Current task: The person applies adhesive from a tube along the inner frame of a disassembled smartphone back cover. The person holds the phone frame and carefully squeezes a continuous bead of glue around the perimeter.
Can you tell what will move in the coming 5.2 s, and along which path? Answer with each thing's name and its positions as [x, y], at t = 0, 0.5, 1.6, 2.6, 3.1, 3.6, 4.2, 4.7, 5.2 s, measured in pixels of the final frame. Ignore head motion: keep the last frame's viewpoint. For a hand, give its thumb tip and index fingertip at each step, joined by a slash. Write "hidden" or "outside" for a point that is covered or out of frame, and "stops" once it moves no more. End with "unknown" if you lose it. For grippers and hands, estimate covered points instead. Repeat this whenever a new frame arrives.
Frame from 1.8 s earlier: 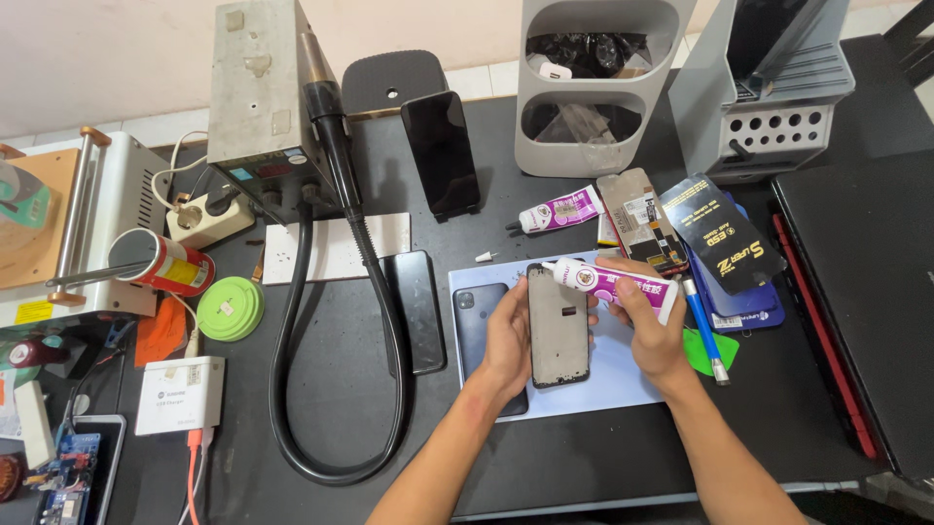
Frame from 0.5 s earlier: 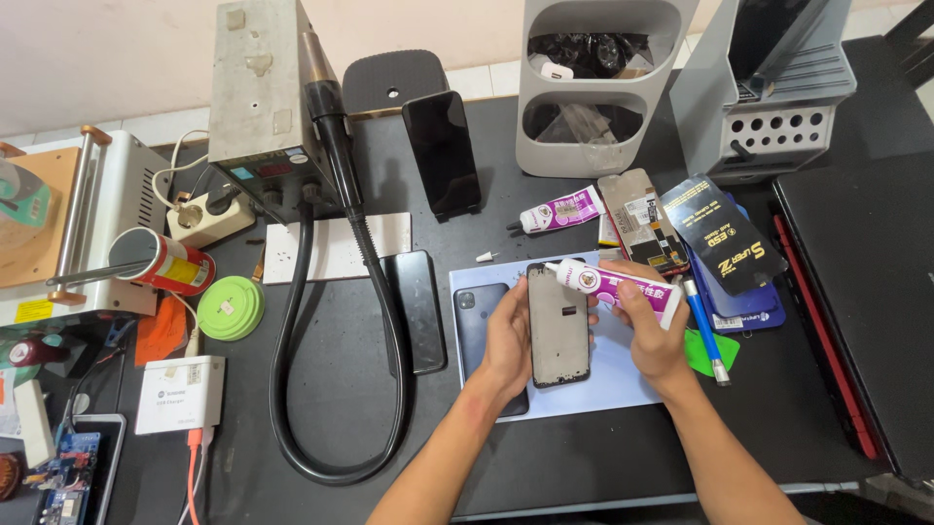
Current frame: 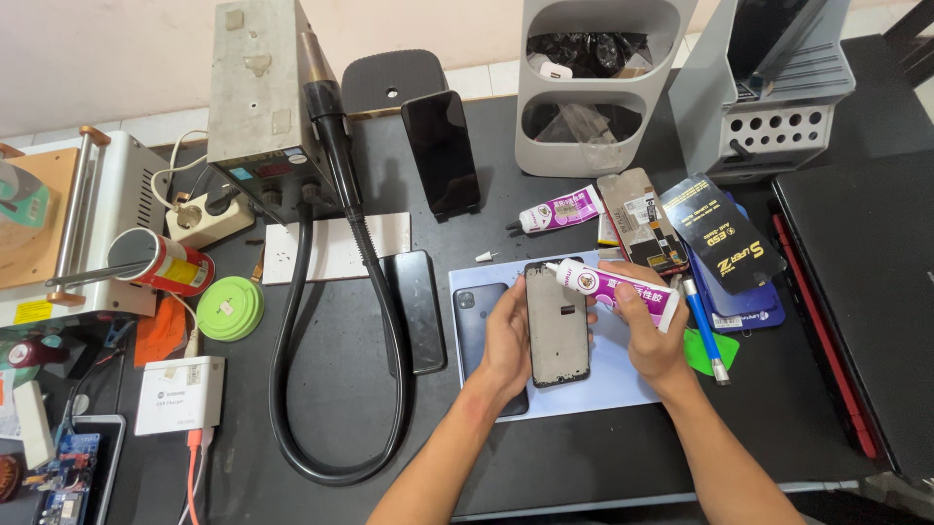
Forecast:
purple and white glue tube: [617, 292] [615, 291] [622, 289] [619, 289] [625, 288] [629, 287] [632, 287] stops
right hand: [623, 288]/[609, 266] [619, 289]/[605, 268] [628, 284]/[611, 265] [626, 288]/[611, 267] [632, 283]/[616, 265] [636, 284]/[620, 266] [639, 284]/[625, 266] stops

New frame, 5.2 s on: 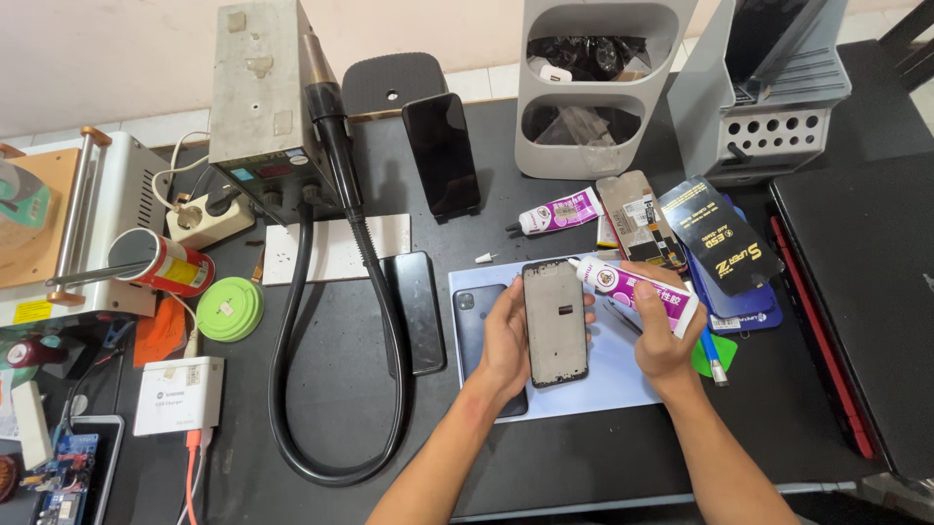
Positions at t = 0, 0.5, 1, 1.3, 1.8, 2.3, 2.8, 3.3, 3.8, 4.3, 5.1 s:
purple and white glue tube: [638, 290] [639, 290] [642, 290] [645, 289] [644, 288] [652, 290] [655, 290] stops
right hand: [643, 286]/[630, 266] [645, 286]/[632, 266] [649, 284]/[635, 267] [651, 281]/[637, 266] [650, 282]/[637, 267] [658, 282]/[643, 265] [661, 281]/[648, 266] [663, 279]/[647, 266] stops

